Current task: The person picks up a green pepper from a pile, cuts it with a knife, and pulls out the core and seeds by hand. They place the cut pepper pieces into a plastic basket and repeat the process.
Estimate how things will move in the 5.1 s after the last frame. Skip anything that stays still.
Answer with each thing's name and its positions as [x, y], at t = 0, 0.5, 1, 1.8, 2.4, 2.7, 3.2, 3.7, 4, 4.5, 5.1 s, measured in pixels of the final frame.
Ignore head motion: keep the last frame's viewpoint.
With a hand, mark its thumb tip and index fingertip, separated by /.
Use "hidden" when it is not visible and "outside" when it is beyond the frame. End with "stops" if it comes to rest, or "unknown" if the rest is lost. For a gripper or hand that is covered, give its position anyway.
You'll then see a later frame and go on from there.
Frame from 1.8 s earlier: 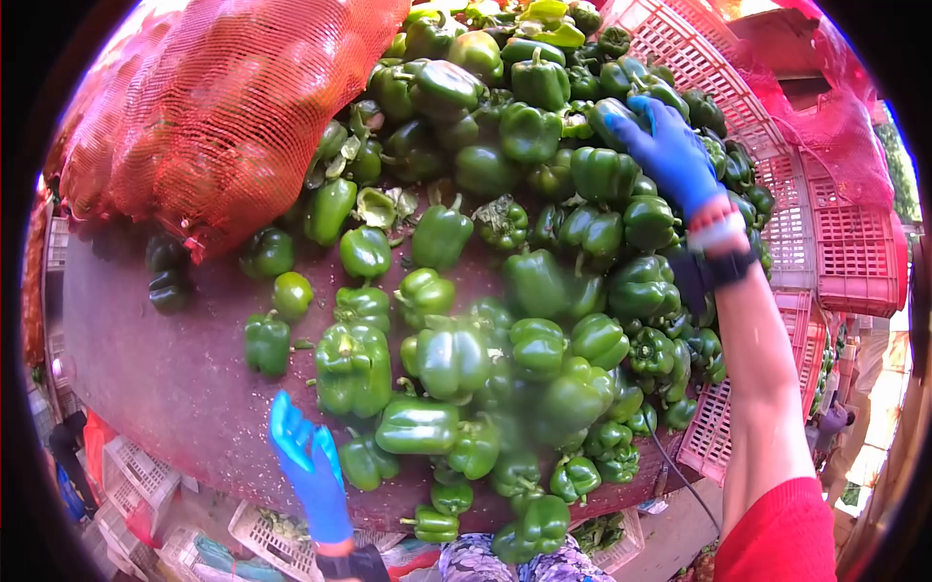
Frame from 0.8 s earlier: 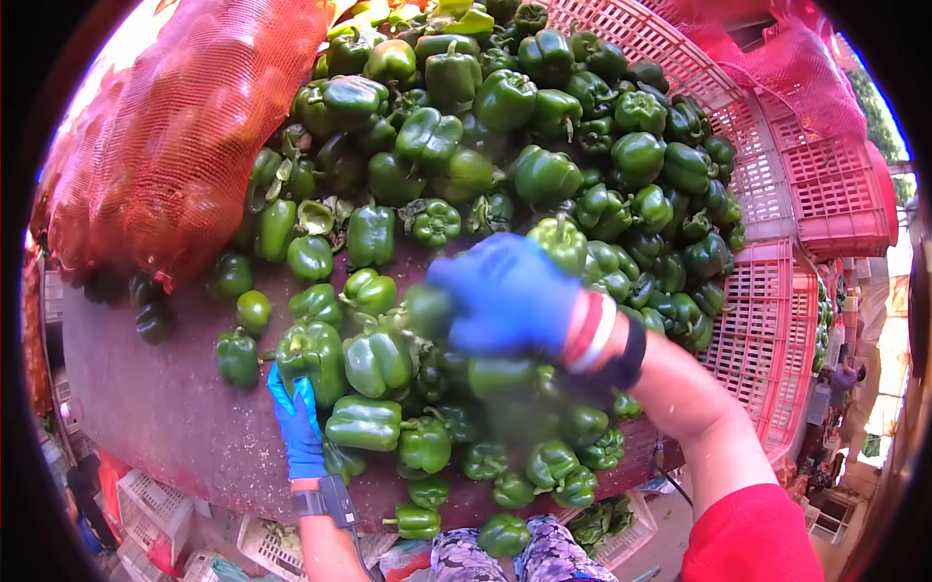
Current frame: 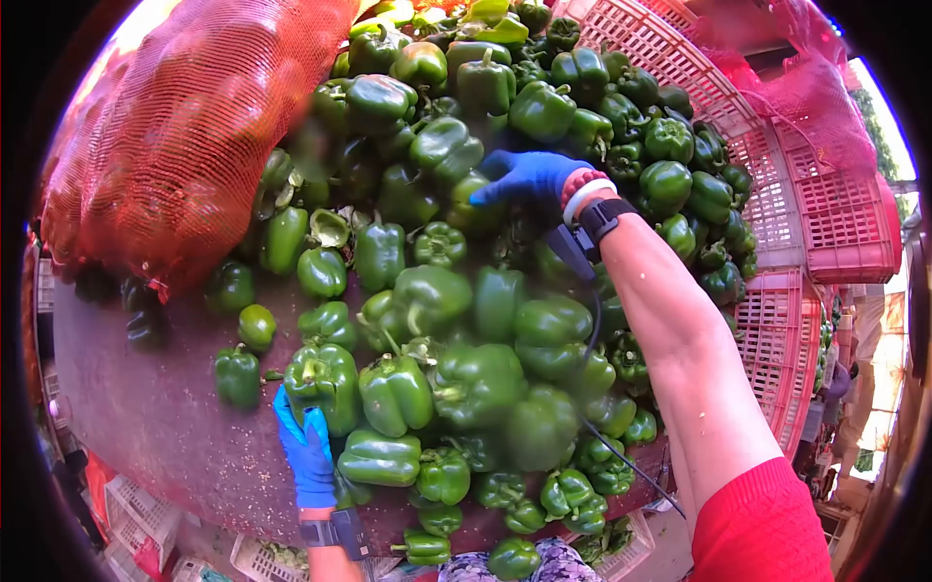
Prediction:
light green bell pepper: [473, 201] [457, 243] [617, 442] [594, 459] stops
green bell pepper: [514, 557] [514, 557] [514, 557] [504, 564] [599, 561] [640, 517] [606, 499] [625, 489] stops
dark green bell pepper: hidden hidden hidden hidden hidden hidden hidden [756, 221] [714, 193] [669, 381] [653, 436]
green bell pepper: hidden hidden hidden hidden hidden hidden hidden [675, 238] [675, 238] [675, 238] [648, 242]
left hand: [312, 409]/[287, 380] [307, 404]/[287, 380] [305, 410]/[271, 389] [480, 526]/[449, 513] [516, 532]/[521, 534] [563, 522]/[555, 516] [579, 503]/[599, 504] [584, 498]/[598, 506] [581, 506]/[594, 514] unknown
right hand: [477, 204]/[484, 178] [458, 267]/[458, 219] [623, 471]/[622, 411] [521, 576]/[493, 549] [616, 576]/[599, 542] [666, 514]/[645, 498] [629, 524]/[646, 501] [745, 321]/[766, 288] [709, 198]/[717, 178] [697, 394]/[696, 356] [650, 212]/[649, 202]

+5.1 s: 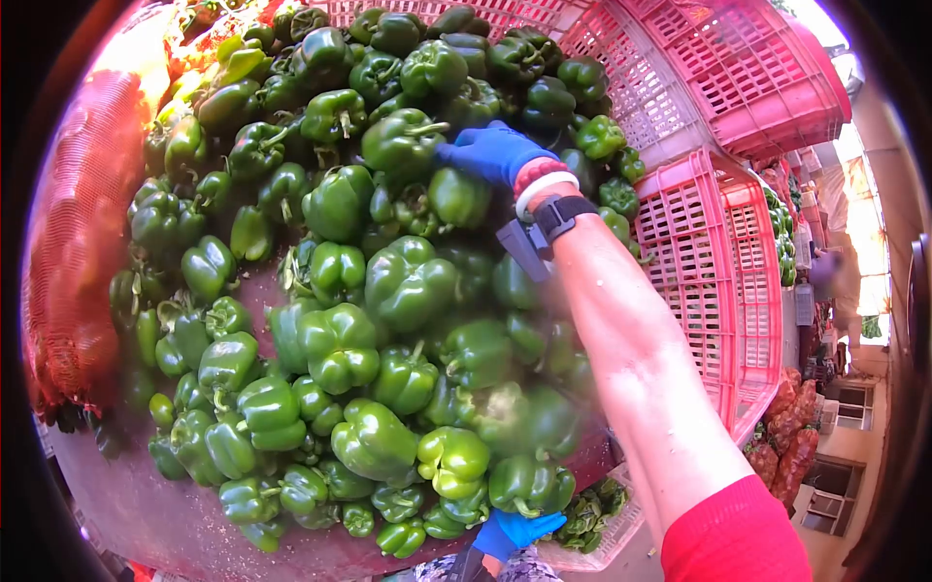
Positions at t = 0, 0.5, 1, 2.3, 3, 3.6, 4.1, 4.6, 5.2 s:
green bell pepper: [459, 194] [430, 431] [441, 433] stops
green bell pepper: hidden hidden hidden hidden hidden [314, 215] [564, 399] [604, 381] hidden
green bell pepper: hidden hidden hidden hidden hidden hidden [499, 185] [499, 185] [500, 230]
right hand: [428, 163]/[443, 148] [462, 428]/[463, 400] [430, 102]/[441, 41] [326, 241]/[335, 191] [310, 256]/[327, 188] [321, 245]/[319, 178] [550, 436]/[592, 376] [616, 394]/[645, 347] [493, 258]/[504, 205]

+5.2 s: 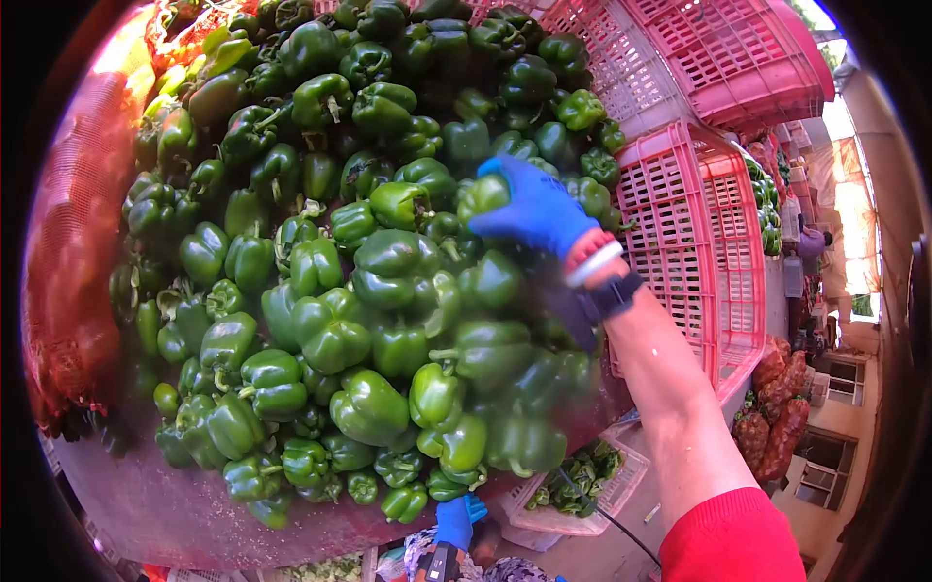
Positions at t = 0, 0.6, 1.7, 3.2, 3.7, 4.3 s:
green bell pepper: [485, 199] [571, 393] [572, 434] [572, 484] [567, 508] [598, 513]
left hand: [457, 491]/[465, 490] [419, 289]/[385, 222] [609, 342]/[610, 296] [570, 478]/[569, 465] [567, 515]/[564, 496] [597, 519]/[605, 503]
right hand: [479, 225]/[488, 176] [563, 421]/[600, 377] [587, 441]/[603, 423] [591, 490]/[573, 467] [571, 523]/[573, 498] [597, 523]/[605, 507]

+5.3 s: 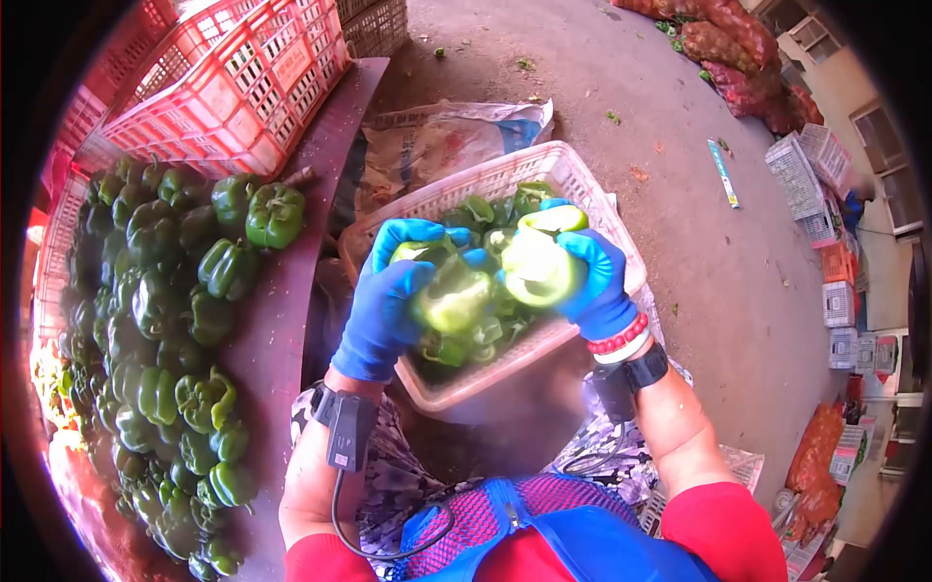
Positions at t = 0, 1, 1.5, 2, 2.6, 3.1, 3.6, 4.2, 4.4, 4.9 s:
green bell pepper: [536, 266] [491, 263] [504, 273] [459, 224] [512, 234] [442, 287] hidden hidden hidden hidden
large green bell pepper: [275, 215] [275, 215] [275, 215] [275, 215] [275, 215] [275, 215] [275, 215] [277, 200] [275, 195] [468, 290]
left hand: [426, 272]/[436, 229] [495, 292]/[472, 278] [497, 274]/[503, 266] [455, 218]/[467, 232] [485, 243]/[496, 246] [460, 274]/[457, 287] [285, 512]/[263, 516] [283, 234]/[286, 187] [279, 211]/[261, 173] [461, 304]/[475, 268]
right hand: [571, 239]/[544, 205] [481, 230]/[487, 229] [510, 247]/[500, 245] [499, 292]/[518, 263] [518, 234]/[505, 217] [454, 296]/[447, 282] [501, 311]/[484, 297] [506, 335]/[495, 304] [498, 313]/[484, 270] [484, 326]/[468, 239]

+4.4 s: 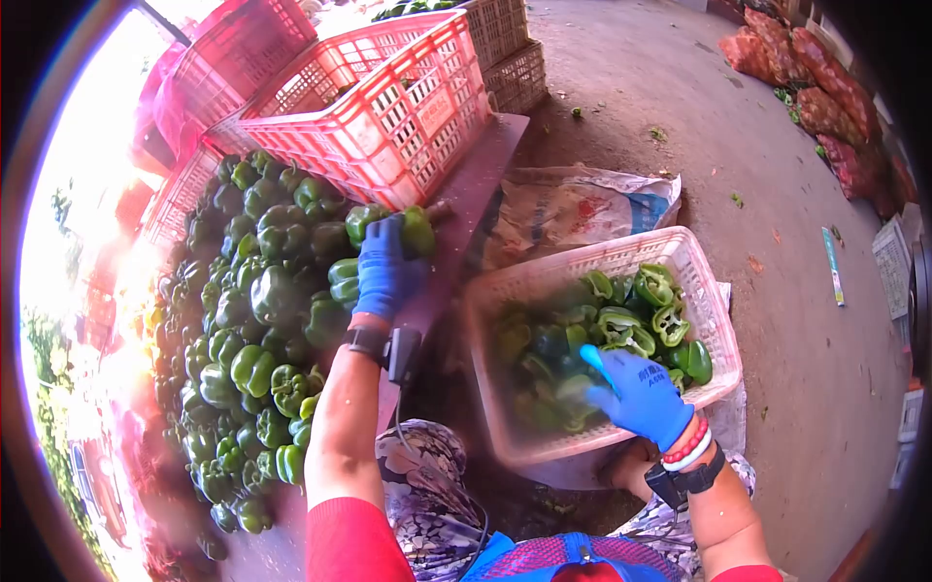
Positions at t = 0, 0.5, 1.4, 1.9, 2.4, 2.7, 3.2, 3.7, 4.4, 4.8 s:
large green bell pepper: [411, 233] [575, 372] [655, 331] [595, 340] [614, 328] [615, 322] [570, 343] [580, 362] stops
left hand: [412, 251]/[401, 213] [560, 384]/[581, 352] [551, 375]/[588, 340] [609, 353]/[602, 347] [604, 383]/[588, 358] [600, 407]/[588, 370] [608, 407]/[597, 378] [595, 385]/[597, 327] [355, 513]/[350, 496] [325, 390]/[319, 377]
right hand: [593, 394]/[590, 351] [574, 408]/[580, 326] [684, 333]/[651, 309] [605, 349]/[599, 317] [614, 365]/[630, 317] [639, 347]/[632, 318] [598, 354]/[573, 361] [586, 353]/[587, 327] [590, 392]/[594, 361] [587, 414]/[589, 383]

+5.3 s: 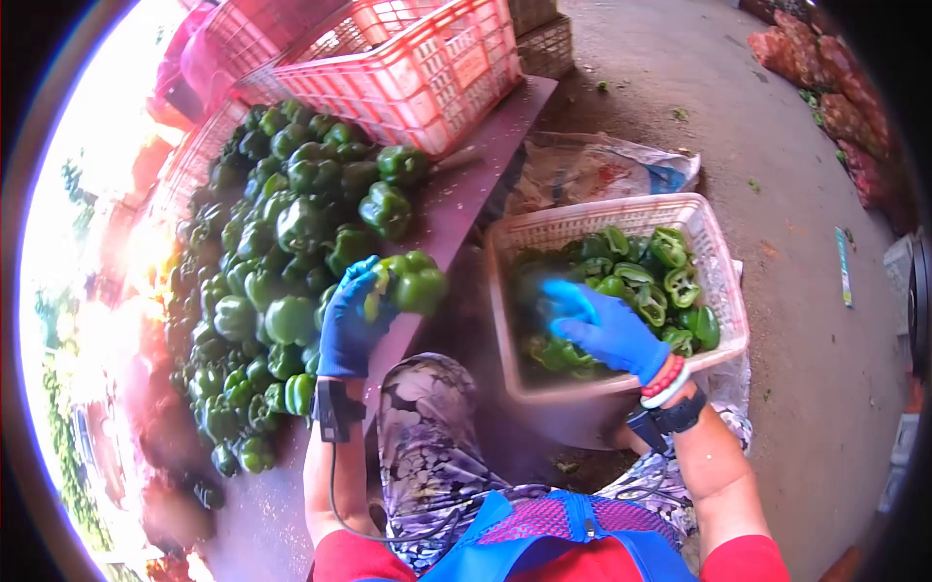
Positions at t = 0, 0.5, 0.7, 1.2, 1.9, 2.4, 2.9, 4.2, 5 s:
split green bell pepper: [406, 284] [587, 275] [609, 285] [661, 249] [678, 269] stops
green bell pepper: hidden [367, 312] [367, 312] [339, 316] [572, 278] [596, 286] [602, 307] [602, 298] [574, 311]
left hand: [390, 294]/[382, 269] [528, 251]/[553, 244] [499, 248]/[507, 242] [369, 327]/[346, 295] [534, 248]/[551, 248] [586, 315]/[587, 269] [596, 323]/[602, 293] [604, 312]/[592, 302] [293, 409]/[280, 383]
right hand: [556, 331]/[549, 288] [603, 281]/[578, 262] [632, 268]/[596, 263] [624, 286]/[646, 247] [556, 327]/[573, 237] [593, 319]/[599, 258] [583, 330]/[593, 288] [609, 290]/[603, 277] [586, 333]/[588, 282]

